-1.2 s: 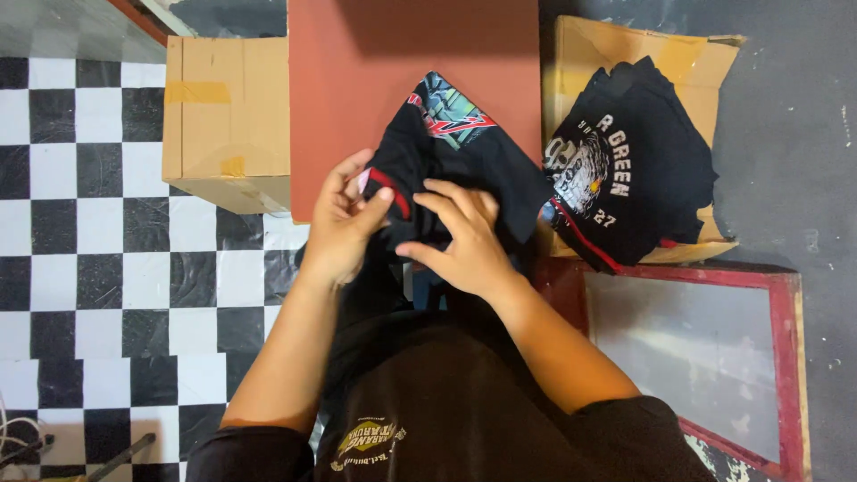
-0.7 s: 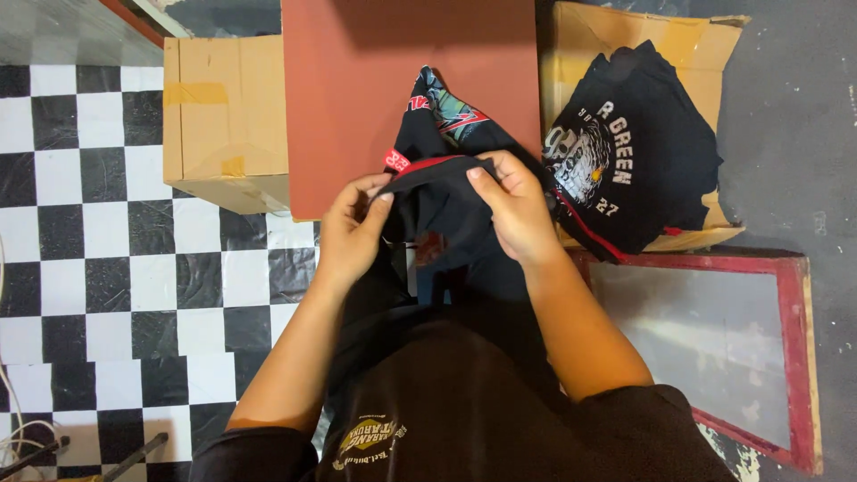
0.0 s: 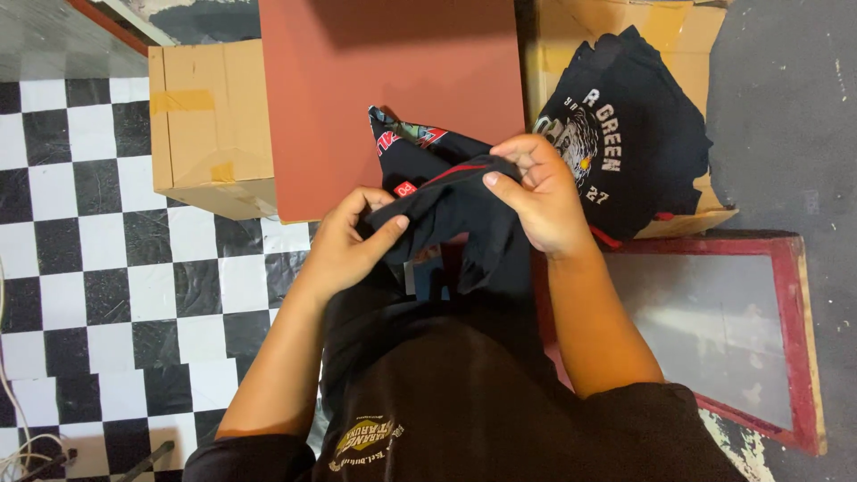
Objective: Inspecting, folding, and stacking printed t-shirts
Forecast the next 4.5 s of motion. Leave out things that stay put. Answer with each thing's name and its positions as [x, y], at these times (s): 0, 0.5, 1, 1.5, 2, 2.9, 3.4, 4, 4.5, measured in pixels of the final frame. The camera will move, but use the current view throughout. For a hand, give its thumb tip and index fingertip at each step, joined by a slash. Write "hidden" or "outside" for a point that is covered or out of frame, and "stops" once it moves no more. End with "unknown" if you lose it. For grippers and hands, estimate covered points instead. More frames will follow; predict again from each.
black printed t-shirt with red collar trim: [453, 208] [456, 213] [447, 213] [452, 208] [457, 193] [413, 200] [390, 259] [420, 252] [447, 251]
left hand: [405, 224]/[395, 208] [433, 201]/[437, 171] [428, 188]/[430, 175] [430, 201]/[441, 170] [430, 261]/[419, 241] [339, 132]/[344, 134] [215, 185]/[225, 180] [315, 193]/[317, 197] [387, 238]/[366, 226]
right hand: [485, 178]/[493, 151] [456, 204]/[467, 179] [450, 183]/[470, 181] [467, 179]/[476, 163] [534, 149]/[538, 140] [435, 268]/[456, 200] [447, 208]/[433, 191] [532, 166]/[524, 150] [544, 186]/[539, 176]

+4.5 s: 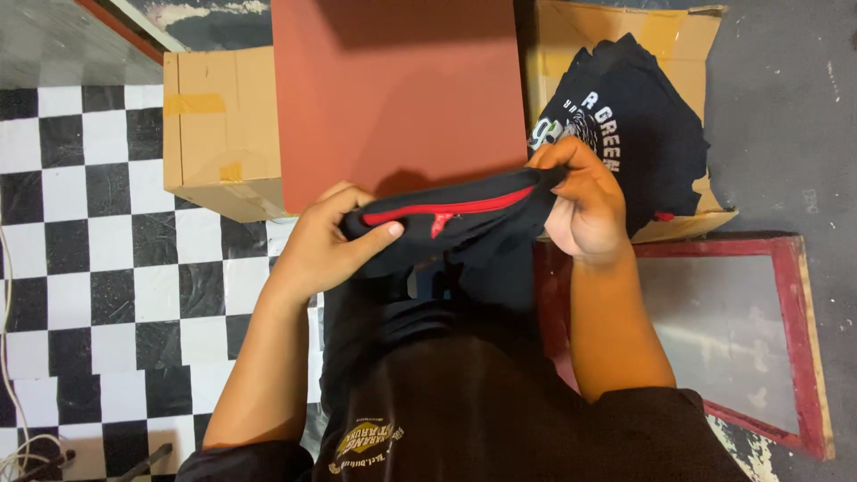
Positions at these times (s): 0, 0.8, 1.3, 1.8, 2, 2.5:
black printed t-shirt with red collar trim: [455, 248] [469, 251] [464, 256] [453, 265] [453, 267] [462, 267]
left hand: [397, 235]/[377, 223] [427, 220]/[426, 220] [434, 229]/[432, 227] [435, 225]/[438, 217] [440, 227]/[443, 219] [440, 241]/[441, 237]
right hand: [551, 184]/[546, 175] [530, 198]/[522, 178] [486, 228]/[481, 171] [454, 238]/[464, 217] [463, 226]/[463, 199] [475, 220]/[479, 201]

